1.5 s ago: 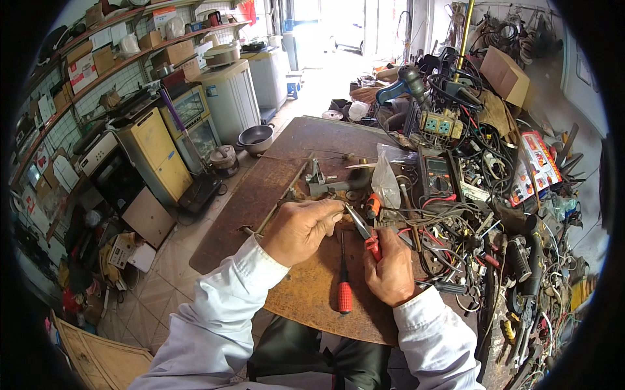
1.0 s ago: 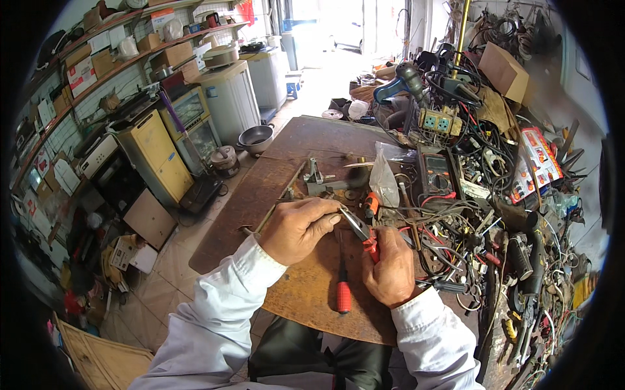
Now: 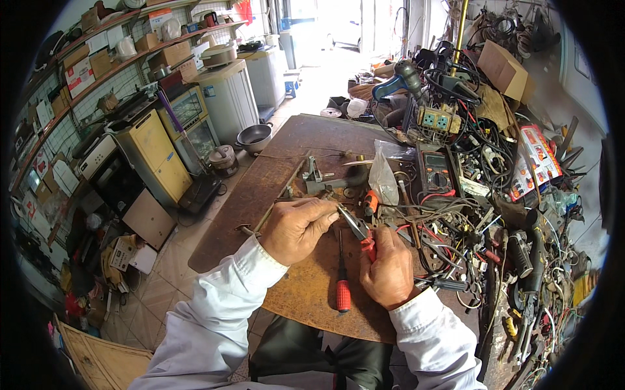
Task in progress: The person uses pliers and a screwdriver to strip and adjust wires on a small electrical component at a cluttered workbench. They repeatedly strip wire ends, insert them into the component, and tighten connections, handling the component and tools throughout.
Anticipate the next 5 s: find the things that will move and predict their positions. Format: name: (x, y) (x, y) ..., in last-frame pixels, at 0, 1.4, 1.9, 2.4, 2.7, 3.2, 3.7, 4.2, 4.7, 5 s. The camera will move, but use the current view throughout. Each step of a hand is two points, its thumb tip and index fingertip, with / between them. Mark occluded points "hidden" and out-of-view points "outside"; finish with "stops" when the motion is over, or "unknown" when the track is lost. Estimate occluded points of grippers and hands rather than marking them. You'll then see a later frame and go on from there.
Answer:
red-handled needle-nose pliers: (364, 238) (377, 226) (391, 216) (492, 201) (488, 199) (503, 202) (524, 207) (518, 208) (494, 200) (489, 200)
metal valve component with attached wires and tubes: hidden hidden hidden (464, 216) (459, 212) (468, 214) (489, 217) (481, 217) (465, 215) (461, 215)
short thin wire piece: (338, 204) (341, 197) (338, 140) hidden hidden hidden hidden hidden hidden hidden
left hand: (335, 216)/(334, 207) (319, 200)/(322, 191) (326, 143)/(325, 136) (352, 203)/(352, 193) (382, 213)/(381, 197) (382, 275)/(386, 260) (391, 241)/(389, 228) (383, 207)/(387, 191) (360, 196)/(363, 177) (356, 192)/(359, 176)
right hand: (363, 252)/(373, 238) (377, 239)/(381, 232) (385, 225)/(388, 224) (485, 193)/(480, 195) (482, 194)/(478, 197) (499, 195)/(493, 195) (519, 201)/(514, 197) (512, 200)/(508, 202) (485, 194)/(482, 200) (478, 195)/(476, 200)

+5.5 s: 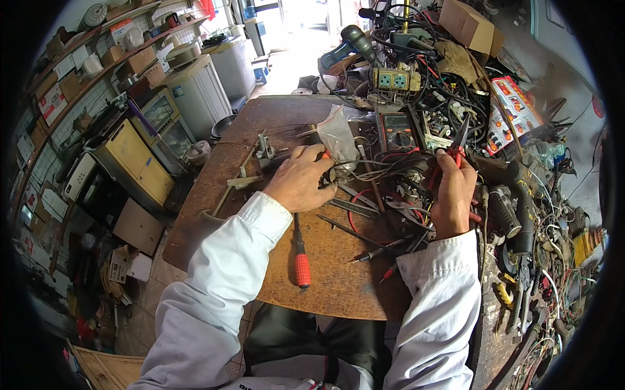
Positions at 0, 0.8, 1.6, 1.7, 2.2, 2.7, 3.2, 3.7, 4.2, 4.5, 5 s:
red-handled needle-nose pliers: (454, 154) (449, 154) (498, 167) (490, 164) (479, 164) (502, 161) (421, 161) (401, 177) (376, 182) (359, 187) (359, 195)
metal valve component with attached wires and tubes: (424, 173) (421, 174) (455, 192) (450, 188) (443, 183) (453, 179) (358, 163) (342, 171) (322, 183) (308, 188) (293, 189)
left hand: (328, 186)/(328, 162) (330, 191)/(318, 174) (336, 179)/(330, 170) (333, 173)/(327, 164) (331, 167)/(326, 156) (327, 165)/(325, 151) (220, 128)/(217, 118) (239, 159)/(220, 136) (328, 208)/(331, 159) (329, 205)/(318, 170) (308, 199)/(294, 178)
right hand: (440, 151)/(439, 156) (436, 152)/(433, 156) (481, 162)/(482, 165) (472, 165)/(474, 168) (462, 166)/(469, 174) (476, 150)/(486, 155) (382, 161)/(396, 163) (370, 171)/(377, 177) (352, 181)/(347, 176) (339, 189)/(333, 188) (348, 207)/(352, 205)

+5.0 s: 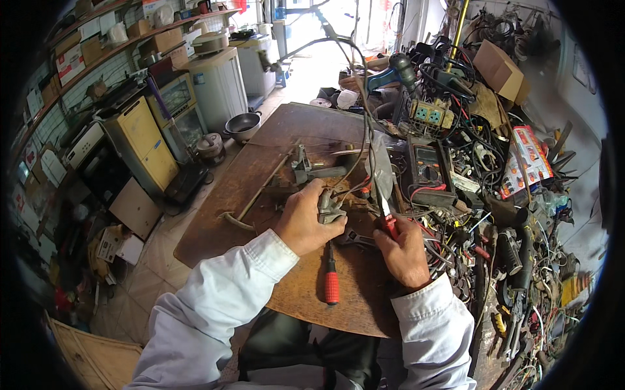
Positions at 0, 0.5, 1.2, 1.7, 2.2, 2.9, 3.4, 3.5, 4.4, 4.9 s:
red-handled needle-nose pliers: (390, 221) (376, 227) (368, 229) (367, 230) (369, 233) (368, 236) (365, 238) (363, 239) (372, 235) (386, 231)
left hand: (342, 218)/(331, 196) (343, 216)/(333, 194) (342, 217)/(330, 194) (342, 220)/(330, 197) (343, 221)/(329, 198) (343, 224)/(330, 200) (340, 224)/(329, 201) (340, 225)/(329, 202) (341, 238)/(347, 212) (333, 215)/(317, 201)
right hand: (378, 232)/(381, 230) (378, 237)/(384, 224) (376, 238)/(378, 219) (376, 241)/(377, 222) (373, 245)/(379, 224) (371, 253)/(376, 234) (367, 248)/(376, 240) (366, 248)/(375, 241) (374, 246)/(379, 234) (383, 239)/(400, 224)

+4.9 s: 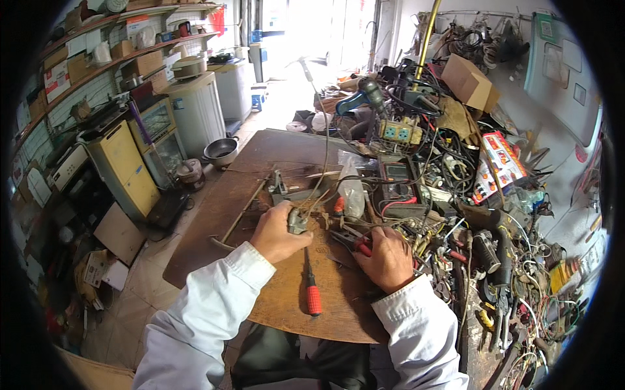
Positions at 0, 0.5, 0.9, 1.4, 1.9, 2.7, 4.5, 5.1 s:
metal valve component with attached wires and tubes: (297, 221) (296, 222) (292, 225) (291, 216) (286, 211) (280, 206) (286, 201) (289, 200)
left hand: (309, 233)/(293, 222) (305, 234)/(292, 217) (297, 231)/(287, 214) (301, 228)/(286, 216) (299, 224)/(285, 208) (301, 215)/(287, 205) (290, 213)/(286, 196) (291, 213)/(286, 199)
right hand: (359, 252)/(374, 238) (448, 197)/(427, 201) (454, 200)/(455, 201) (453, 199)/(448, 202) (443, 201)/(436, 206) (464, 206)/(454, 212) (438, 203)/(422, 192) (439, 204)/(424, 194)

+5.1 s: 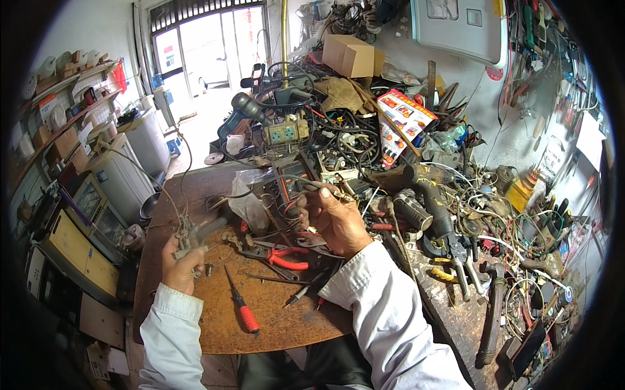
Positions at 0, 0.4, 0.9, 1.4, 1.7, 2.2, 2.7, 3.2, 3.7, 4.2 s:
metal valve component with attached wires and tubes: (187, 239) (194, 244) (209, 266) (209, 281) (211, 265) (210, 258) (214, 257) (218, 257) (225, 260) (229, 264)
left hand: (201, 249)/(193, 238) (214, 252)/(202, 235) (209, 278)/(222, 236) (207, 293)/(231, 244) (198, 254)/(223, 250) (190, 239)/(227, 246) (192, 238)/(228, 246) (203, 242)/(223, 238) (232, 260)/(231, 245) (247, 273)/(227, 245)
right hand: (326, 189)/(309, 185) (341, 181)/(330, 189) (332, 184)/(323, 194) (268, 250)/(270, 236) (252, 273)/(239, 253) (249, 269)/(243, 254) (250, 274)/(245, 263) (251, 275)/(245, 261) (255, 272)/(250, 258) (255, 257)/(251, 257)

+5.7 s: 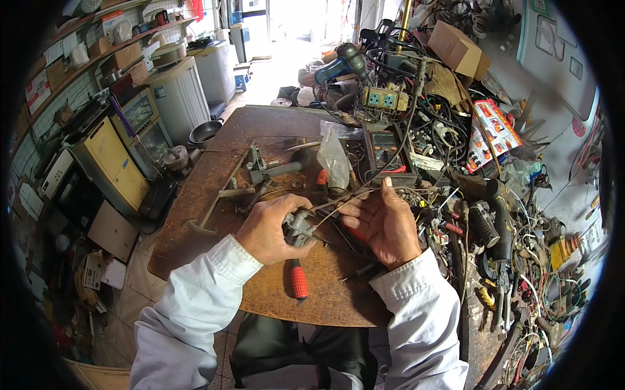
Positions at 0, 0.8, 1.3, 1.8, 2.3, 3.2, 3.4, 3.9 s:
metal valve component with attached wires and tubes: (299, 227) (297, 232) (289, 229) (288, 231) (278, 233) (313, 262) (302, 251) (296, 236)
left hand: (309, 243)/(306, 206) (307, 247)/(306, 213) (298, 245)/(298, 211) (297, 250)/(299, 215) (285, 252)/(294, 223) (316, 289)/(325, 256) (310, 276)/(317, 242) (306, 262)/(311, 226)
right hand: (389, 176)/(359, 189) (365, 193)/(358, 194) (398, 180)/(393, 181) (386, 184)/(386, 180) (459, 168)/(428, 156) (492, 180)/(469, 187) (477, 173)/(458, 181) (392, 182)/(381, 194)

